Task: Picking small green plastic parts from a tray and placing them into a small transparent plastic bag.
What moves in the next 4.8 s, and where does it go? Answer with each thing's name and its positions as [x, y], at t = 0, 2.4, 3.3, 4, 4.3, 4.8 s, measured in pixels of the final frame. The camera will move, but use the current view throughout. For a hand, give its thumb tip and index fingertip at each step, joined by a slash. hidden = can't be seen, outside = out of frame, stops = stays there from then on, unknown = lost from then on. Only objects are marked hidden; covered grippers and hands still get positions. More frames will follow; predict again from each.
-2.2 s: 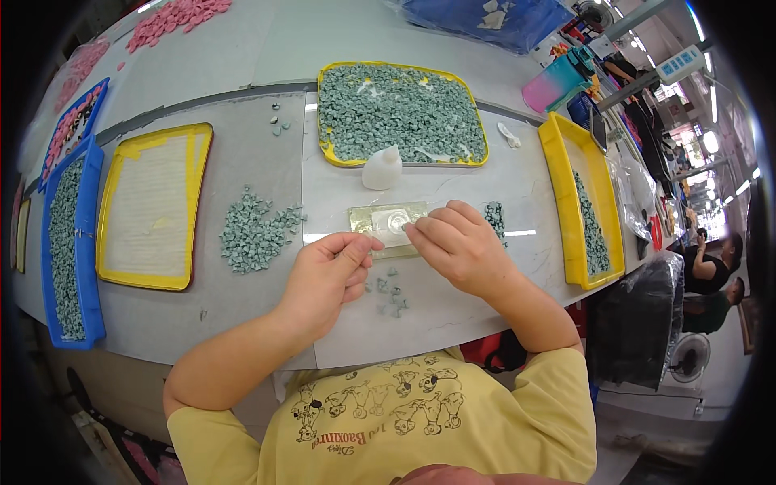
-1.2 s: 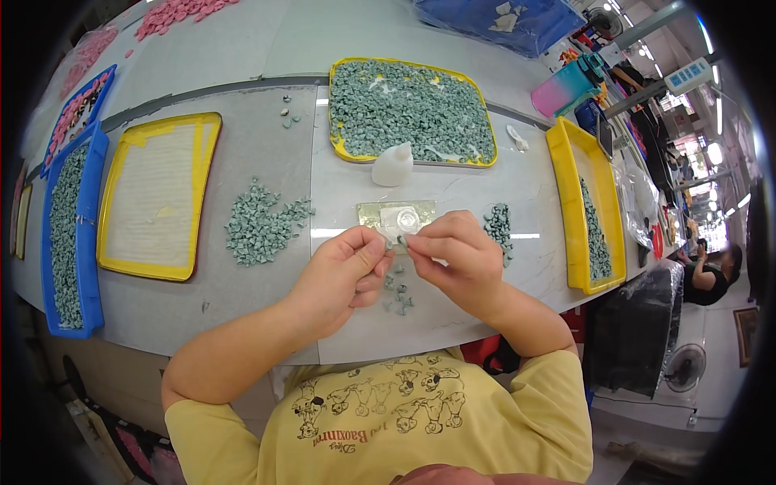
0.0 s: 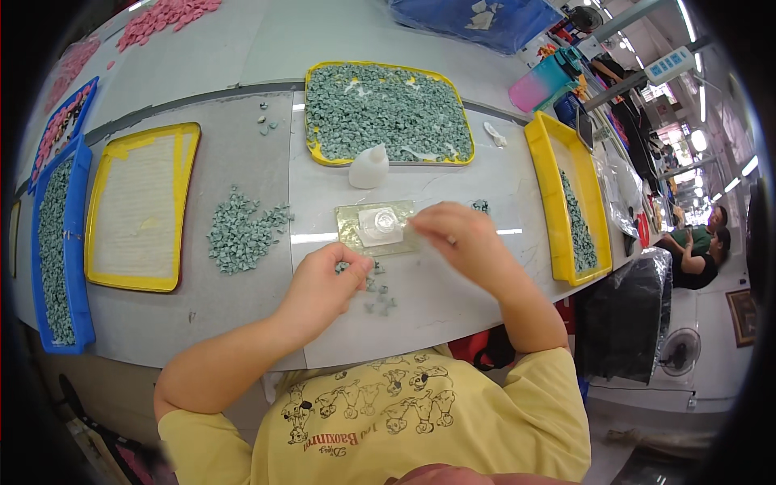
handful of small green plastic parts: [343, 266] [327, 247] [329, 287] hidden hidden hidden
small green plastic part: hidden [396, 223] [384, 242] [353, 256] stops
left hand: [369, 261]/[362, 269] [354, 237]/[356, 237] [340, 244]/[340, 266] [342, 240]/[331, 277] [344, 247]/[346, 278] [347, 251]/[340, 275]
right hand: [427, 235]/[418, 226] [415, 244]/[404, 226] [404, 245]/[404, 237] [372, 270]/[362, 260] [364, 275]/[363, 267] [365, 269]/[359, 258]

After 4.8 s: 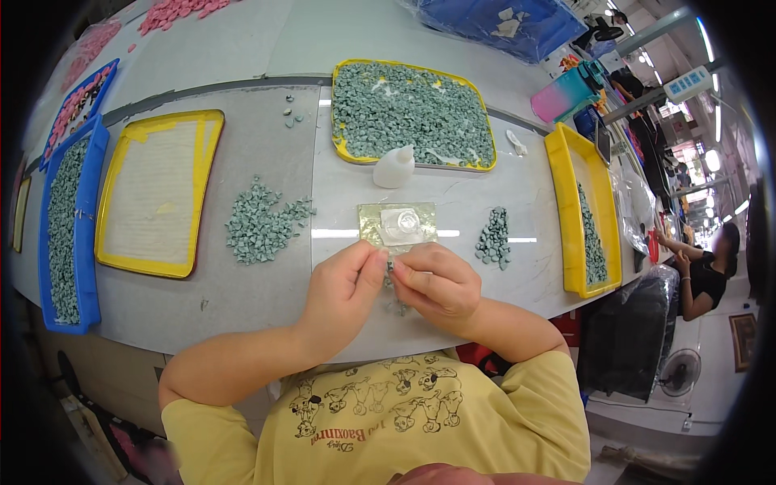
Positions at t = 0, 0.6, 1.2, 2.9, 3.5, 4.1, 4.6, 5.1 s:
white plastic glue bottle: [393, 169] [393, 169] [393, 169] [437, 204] [438, 200] [441, 197] [443, 188] [389, 172]
handful of small green plastic parts: hidden hidden [473, 238] hidden hidden [411, 245] [409, 247] [433, 283]
left hand: [384, 255]/[374, 279] [510, 250]/[497, 277] [480, 206]/[481, 231] unknown
right hand: [398, 273]/[398, 263] [560, 242]/[561, 222] [512, 175]/[512, 141] [520, 189]/[511, 184] [521, 192]/[511, 181] [525, 191]/[511, 176] [520, 190]/[522, 165] [459, 185]/[459, 151]

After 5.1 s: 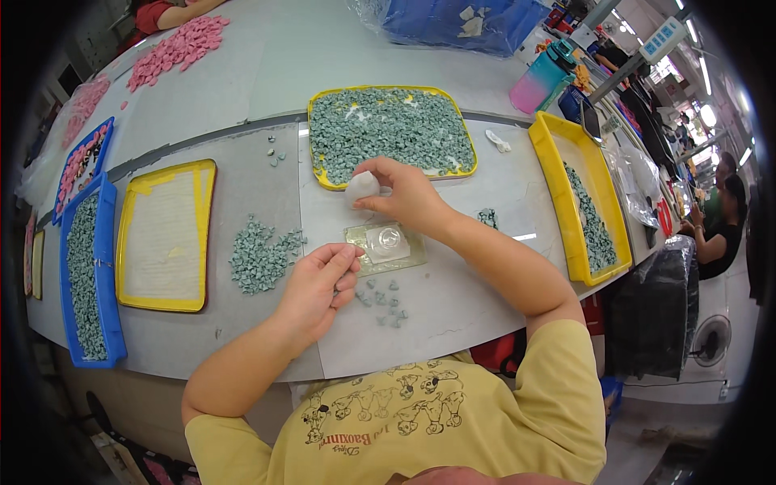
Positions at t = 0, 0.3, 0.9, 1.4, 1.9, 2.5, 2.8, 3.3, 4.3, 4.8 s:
handful of small green plastic parts: [336, 291] [336, 283] [333, 256] hidden hidden [311, 275] [304, 271] [299, 278] [290, 292] [289, 287]
small green plastic part: hidden hidden hidden hidden [363, 264] [356, 241] [347, 243] [339, 244] [302, 270] [302, 270]
left hand: [349, 250]/[359, 254] [349, 245]/[360, 244] [353, 246]/[357, 246] [332, 256]/[342, 252] [356, 267]/[367, 270] [337, 271]/[345, 267] [325, 268]/[327, 270] [305, 258]/[308, 272] [295, 264]/[298, 281] [292, 260]/[298, 280]
right hand: [360, 206]/[359, 176] [428, 185]/[423, 164] [475, 210]/[471, 205] [456, 219]/[450, 214] [375, 270]/[366, 259] [371, 259]/[360, 245] [363, 258]/[352, 245] [355, 258]/[343, 248] [315, 280]/[302, 273] [313, 283]/[303, 273]

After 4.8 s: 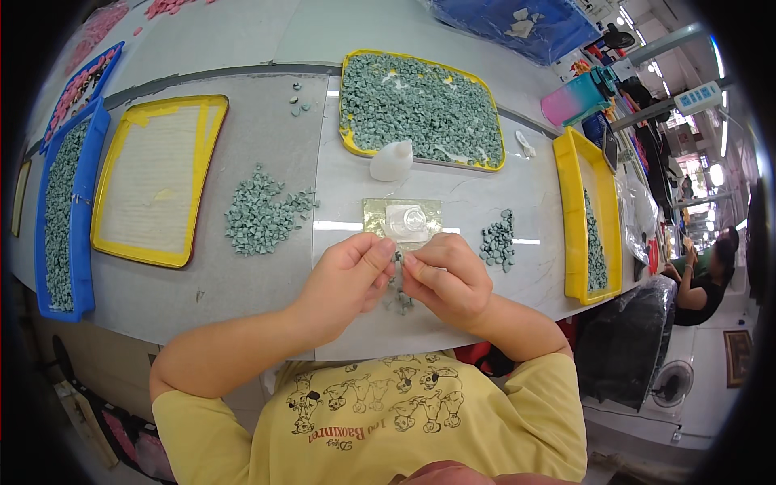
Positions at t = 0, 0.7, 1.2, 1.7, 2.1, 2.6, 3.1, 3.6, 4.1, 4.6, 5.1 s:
handful of small green plastic parts: [370, 275] [371, 265] [382, 265] [392, 266] [373, 291] [345, 327] [363, 289] [387, 271] [383, 250] [374, 251] hidden
small green plastic part: hidden hidden hidden hidden hidden hidden hidden [433, 264] [444, 226] [447, 229] [413, 247]
left hand: [388, 239]/[388, 267] [401, 252]/[395, 269] [423, 255]/[414, 279] [419, 257]/[427, 266] [381, 284]/[392, 300] [362, 297]/[375, 317] [399, 283]/[410, 286] [420, 267]/[428, 268] [411, 246]/[417, 245] [403, 246]/[410, 236] [392, 237]/[393, 255]
right hand: [405, 273]/[408, 261] [412, 271]/[414, 262] [512, 234]/[508, 225] [479, 252]/[466, 232] [408, 289]/[391, 275] [385, 309]/[368, 305] [420, 294]/[425, 280] [450, 276]/[451, 266] [461, 250]/[455, 230] [454, 242]/[452, 233] [428, 259]/[425, 249]

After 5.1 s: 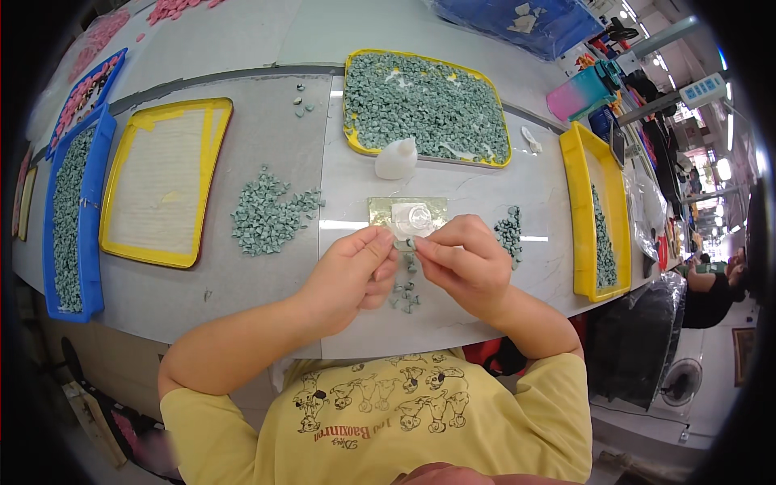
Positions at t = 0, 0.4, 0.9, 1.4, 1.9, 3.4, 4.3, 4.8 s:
small green plastic part: hidden hidden hidden hidden hidden [442, 243] [448, 221] [418, 239]
left hand: [389, 233]/[390, 251] [396, 236]/[394, 256] [407, 237]/[404, 259] [401, 249]/[409, 249] [451, 244]/[461, 251] [432, 245]/[439, 260] [415, 239]/[419, 229] [402, 233]/[403, 252]
right hand: [426, 254]/[422, 245] [420, 262]/[417, 249] [450, 244]/[442, 232] [507, 227]/[502, 219] [478, 259]/[472, 240] [458, 258]/[455, 240] [455, 233]/[456, 222] [431, 251]/[432, 240]

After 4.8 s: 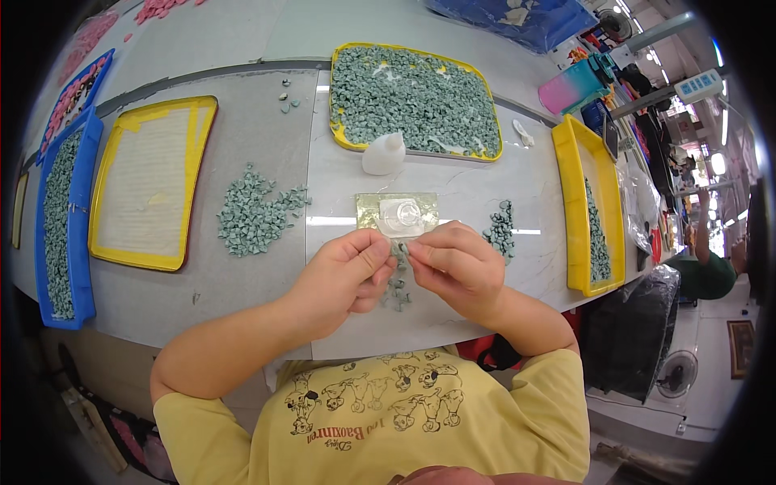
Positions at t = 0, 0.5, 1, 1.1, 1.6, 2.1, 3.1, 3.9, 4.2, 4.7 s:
handful of small green plastic parts: [378, 262] [388, 274] [399, 285] hidden hidden hidden [353, 254] hidden hidden hidden
small green plastic part: [401, 246] [414, 258] hidden hidden hidden hidden hidden hidden hidden hidden
small green plastic part: hidden hidden hidden hidden [458, 221] [419, 257] [428, 224] [398, 255] stops
left hand: [384, 239]/[386, 259] [402, 251]/[403, 269] [415, 263]/[416, 275] [408, 264]/[413, 267] [405, 253]/[416, 262] [406, 260]/[421, 263] [383, 246]/[393, 241] [373, 246]/[375, 259] [377, 249]/[379, 263] [379, 255]/[377, 267]
right hand: [416, 257]/[417, 247] [419, 267]/[422, 262] [520, 204]/[516, 196] [523, 209]/[521, 203] [470, 232]/[467, 217] [438, 277]/[432, 260] [438, 236]/[439, 225] [414, 268]/[412, 260] [409, 273]/[405, 264] [406, 271]/[403, 264]

